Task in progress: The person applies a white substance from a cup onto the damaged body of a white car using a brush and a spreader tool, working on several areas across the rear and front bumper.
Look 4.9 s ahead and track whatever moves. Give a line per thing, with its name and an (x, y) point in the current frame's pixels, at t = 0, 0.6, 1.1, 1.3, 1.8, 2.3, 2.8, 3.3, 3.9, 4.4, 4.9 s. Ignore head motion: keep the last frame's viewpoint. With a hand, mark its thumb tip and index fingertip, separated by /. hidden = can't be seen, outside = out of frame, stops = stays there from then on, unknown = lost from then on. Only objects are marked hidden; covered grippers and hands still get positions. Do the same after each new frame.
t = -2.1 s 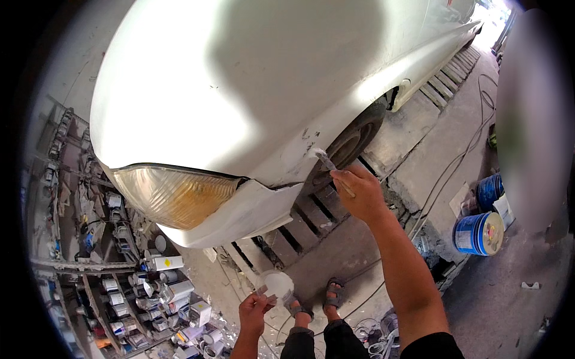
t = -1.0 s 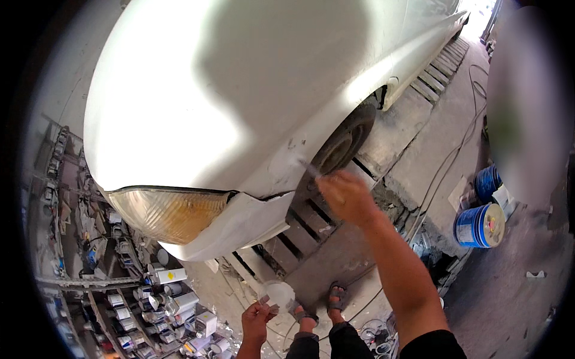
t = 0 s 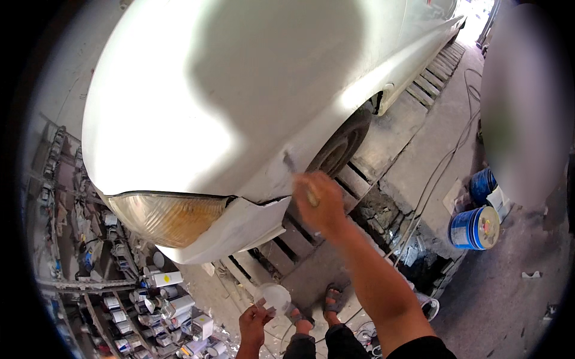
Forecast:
small flat paintbrush: (295, 171) (276, 212) (277, 213) (281, 213) (300, 201) (295, 202) (297, 196) (322, 161) (317, 186) (323, 231) (234, 295)
clear plastic cup of white paint: (273, 299) (274, 300) (271, 301) (274, 300) (269, 306) (267, 310) (267, 309) (261, 311) (256, 316) (238, 321) (170, 324)
left hand: (262, 309)/(266, 310) (263, 310)/(265, 314) (261, 310)/(264, 307) (262, 310)/(264, 304) (258, 316)/(259, 318) (257, 319)/(259, 323) (256, 320)/(259, 322) (251, 322)/(253, 324) (247, 326)/(249, 328) (227, 333)/(232, 332) (168, 335)/(172, 334)
right hand: (300, 186)/(301, 177) (289, 227)/(285, 219) (288, 229)/(282, 217) (294, 226)/(288, 216) (309, 215)/(305, 206) (310, 211)/(304, 205) (309, 208)/(303, 199) (325, 184)/(323, 174) (319, 203)/(320, 196) (328, 236)/(329, 233) (246, 300)/(248, 295)

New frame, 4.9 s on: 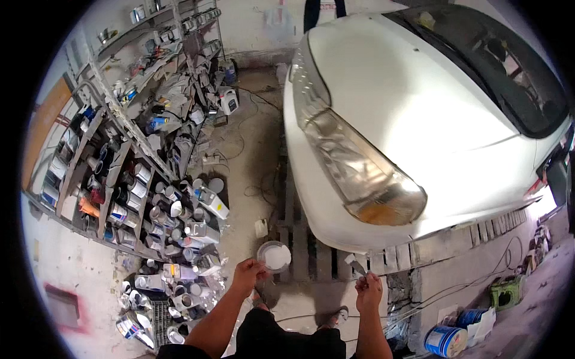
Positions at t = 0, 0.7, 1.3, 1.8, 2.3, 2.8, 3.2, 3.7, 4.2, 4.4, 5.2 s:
small flat paintbrush: (359, 269) (255, 161) (247, 98) (262, 65) (275, 50) (290, 39) (300, 35) (309, 34) (313, 31) (312, 32) (318, 36)
clear plastic cup of white paint: (274, 257) (208, 164) (219, 104) (230, 72) (246, 54) (267, 40) (279, 33) (299, 29) (310, 29) (316, 28) (328, 28)
left hand: (261, 263)/(263, 265) (197, 169)/(199, 171) (210, 110)/(210, 111) (222, 73)/(223, 76) (240, 55)/(240, 57) (262, 39)/(263, 41) (274, 33)/(274, 34) (294, 28)/(294, 28) (307, 27)/(306, 27) (313, 26)/(312, 27) (326, 26)/(325, 27)
right hand: (371, 276)/(369, 274) (268, 164)/(267, 165) (251, 100)/(252, 102) (266, 64)/(267, 65) (279, 50)/(280, 51) (293, 38)/(294, 40) (301, 34)/(302, 35) (309, 33)/(310, 35) (311, 30)/(312, 32) (311, 30)/(312, 32) (316, 35)/(317, 37)

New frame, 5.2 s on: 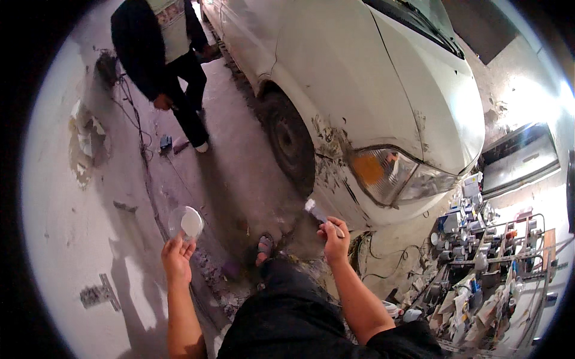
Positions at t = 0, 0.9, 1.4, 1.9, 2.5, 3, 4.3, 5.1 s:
small flat paintbrush: (322, 217) (302, 216) (305, 242) (314, 261) (337, 265) (351, 289) (417, 260) (432, 228)
clear plastic cup of white paint: (185, 224) (229, 182) (244, 202) (258, 218) (291, 214) (326, 247) (399, 249) (394, 234)
left hand: (176, 237)/(179, 240) (216, 187)/(215, 189) (231, 204)/(230, 206) (248, 221)/(246, 220) (277, 214)/(277, 214) (315, 243)/(310, 246) (395, 251)/(391, 253) (392, 234)/(391, 238)
right hand: (328, 223)/(328, 218) (305, 224)/(306, 221) (309, 249)/(309, 245) (317, 267)/(316, 263) (337, 275)/(338, 269) (347, 300)/(353, 296) (418, 264)/(416, 260) (435, 234)/(431, 232)

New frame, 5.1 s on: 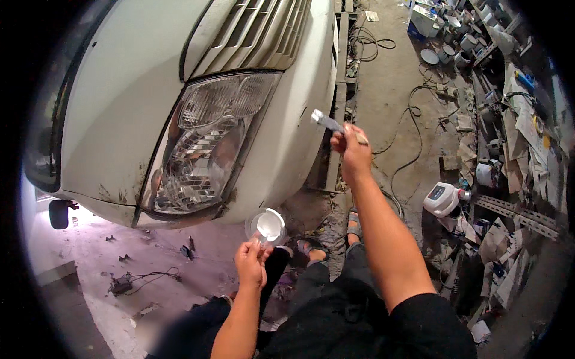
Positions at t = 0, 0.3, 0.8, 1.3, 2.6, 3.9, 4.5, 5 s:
small flat paintbrush: (335, 127) (317, 128) (325, 99) (323, 108) (334, 170) (337, 149) (386, 64) (344, 28)
clear plastic cup of white paint: (266, 228) (257, 240) (252, 238) (247, 238) (257, 227) (303, 150) (319, 105) (299, 138)
left hand: (255, 241)/(257, 246) (247, 253)/(249, 258) (244, 253)/(246, 257) (238, 253)/(240, 257) (242, 243)/(245, 247) (294, 172)/(293, 162) (312, 126)/(320, 126) (287, 150)/(286, 150)
right hand: (348, 129)/(345, 128) (324, 126)/(322, 127) (331, 100)/(329, 101) (332, 104)/(329, 105) (348, 174)/(344, 171) (357, 138)/(355, 140) (402, 58)/(396, 63) (348, 28)/(346, 31)

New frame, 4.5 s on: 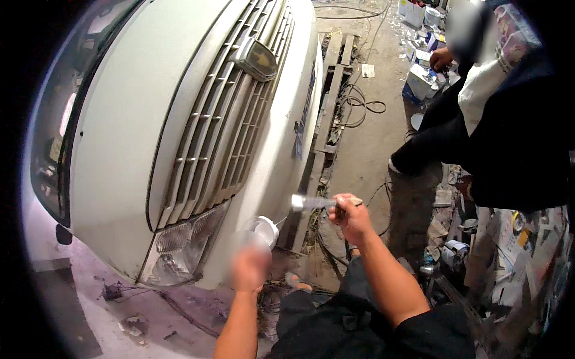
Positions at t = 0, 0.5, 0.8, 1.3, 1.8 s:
small flat paintbrush: (323, 203) (309, 128) (306, 139) stops
clear plastic cup of white paint: (261, 233) (244, 255) stops
left hand: (251, 252)/(257, 253) (231, 270)/(233, 266) stops
right hand: (340, 197)/(336, 198) (313, 129)/(312, 130) (308, 138)/(307, 139) stops

